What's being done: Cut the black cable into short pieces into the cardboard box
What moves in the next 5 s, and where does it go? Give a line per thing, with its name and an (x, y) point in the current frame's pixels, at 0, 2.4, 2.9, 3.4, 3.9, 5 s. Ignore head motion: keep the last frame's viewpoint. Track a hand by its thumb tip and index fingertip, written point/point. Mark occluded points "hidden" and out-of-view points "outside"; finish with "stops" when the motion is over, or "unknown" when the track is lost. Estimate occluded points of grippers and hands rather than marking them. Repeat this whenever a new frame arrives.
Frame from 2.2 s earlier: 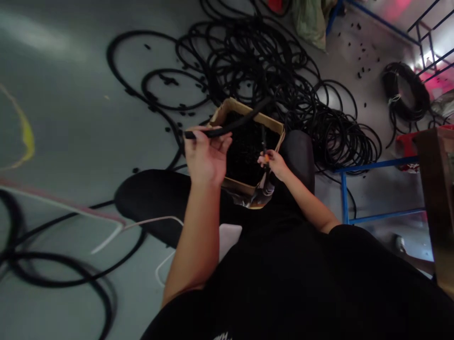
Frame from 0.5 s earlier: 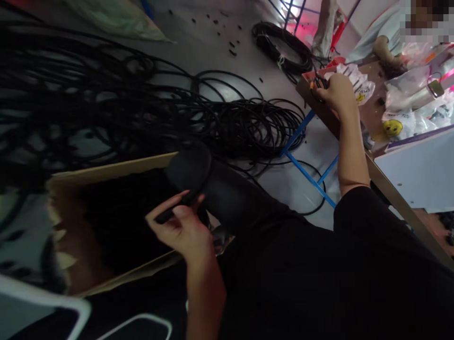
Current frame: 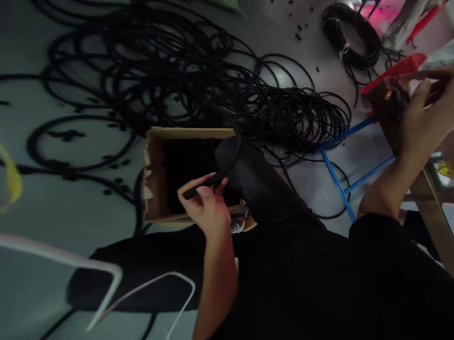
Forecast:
orange and black scissors: (396, 98) hidden hidden hidden hidden (393, 111)
black corrugated cable: (228, 168) hidden hidden (132, 148) (160, 155) (189, 144)
right hand: (415, 86)/(412, 72) (264, 132)/(268, 132) unknown

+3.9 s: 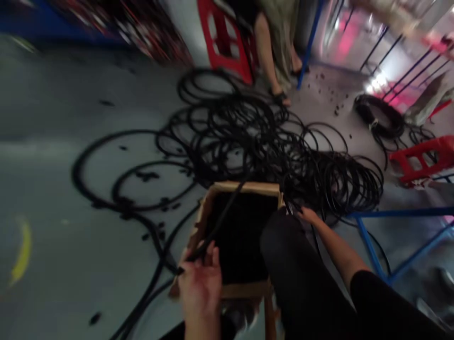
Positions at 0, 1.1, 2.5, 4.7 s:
black corrugated cable: (221, 219) (247, 207) (258, 202) (233, 202)
left hand: (184, 253)/(190, 248) (219, 230)/(223, 226) (234, 225)/(239, 220) (220, 235)/(212, 236)
right hand: (296, 213)/(299, 209) (298, 214)/(301, 209) (302, 225)/(303, 226) (300, 213)/(298, 212)

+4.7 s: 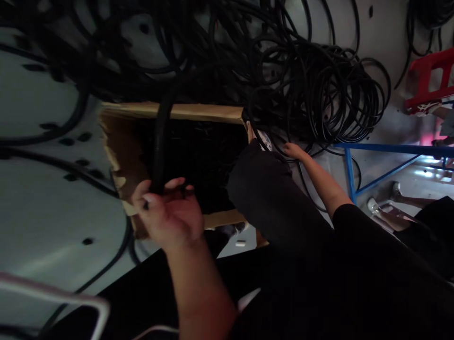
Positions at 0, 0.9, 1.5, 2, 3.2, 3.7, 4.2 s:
black corrugated cable: (161, 137) (165, 116) (171, 120) (173, 120) (188, 135) (196, 133) hidden
left hand: (147, 192)/(147, 185) (149, 180)/(156, 178) (154, 176)/(157, 173) (163, 180)/(163, 177) (167, 185)/(169, 179) (178, 185)/(181, 180) (194, 185)/(193, 175)

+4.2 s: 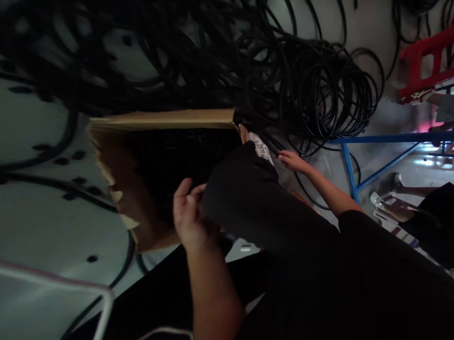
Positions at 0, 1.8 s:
left hand: (189, 192)/(188, 182) (204, 176)/(210, 182)

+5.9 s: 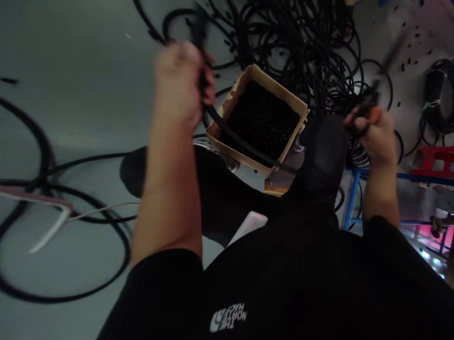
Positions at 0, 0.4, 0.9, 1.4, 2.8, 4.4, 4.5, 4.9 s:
orange and black scissors: (372, 98) (278, 122) (276, 124) (278, 129) (277, 133) (279, 134) stops
black corrugated cable: (220, 123) (240, 152) (242, 156) (244, 166) (244, 165) (248, 169) stops
left hand: (212, 57)/(218, 73) (245, 104)/(239, 107) (257, 115)/(248, 119) (258, 125)/(254, 124) (252, 122)/(248, 122) (262, 129)/(260, 130) (263, 128)/(261, 131) (262, 130)/(259, 134)
right hand: (353, 119)/(354, 117) (279, 141)/(282, 129) (272, 136)/(281, 131) (268, 139)/(284, 139) (270, 144)/(282, 140) (268, 146)/(281, 141) (267, 142)/(282, 141) (279, 144)/(287, 143)

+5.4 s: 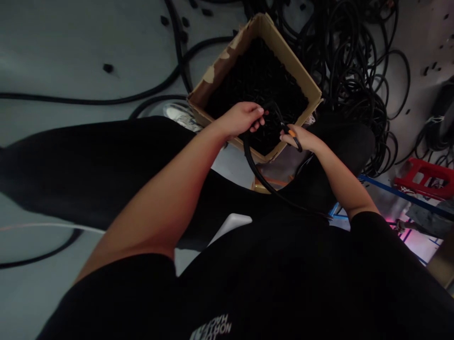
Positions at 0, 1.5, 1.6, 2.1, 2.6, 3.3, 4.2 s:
orange and black scissors: (286, 127) (285, 126) (285, 125) (284, 127) (285, 130) (290, 123) (296, 145)
black corrugated cable: (250, 161) (253, 161) (251, 163) (249, 163) (248, 164) (250, 158) (259, 112)
left hand: (264, 112)/(263, 116) (274, 119)/(267, 114) (274, 120)/(267, 116) (269, 118)/(264, 117) (270, 124)/(265, 124) (266, 109)/(265, 113) (252, 48)/(239, 73)
right hand: (279, 139)/(283, 137) (279, 137)/(283, 132) (277, 136)/(283, 131) (278, 136)/(287, 136) (278, 143)/(288, 141) (278, 135)/(289, 132) (276, 152)/(287, 155)

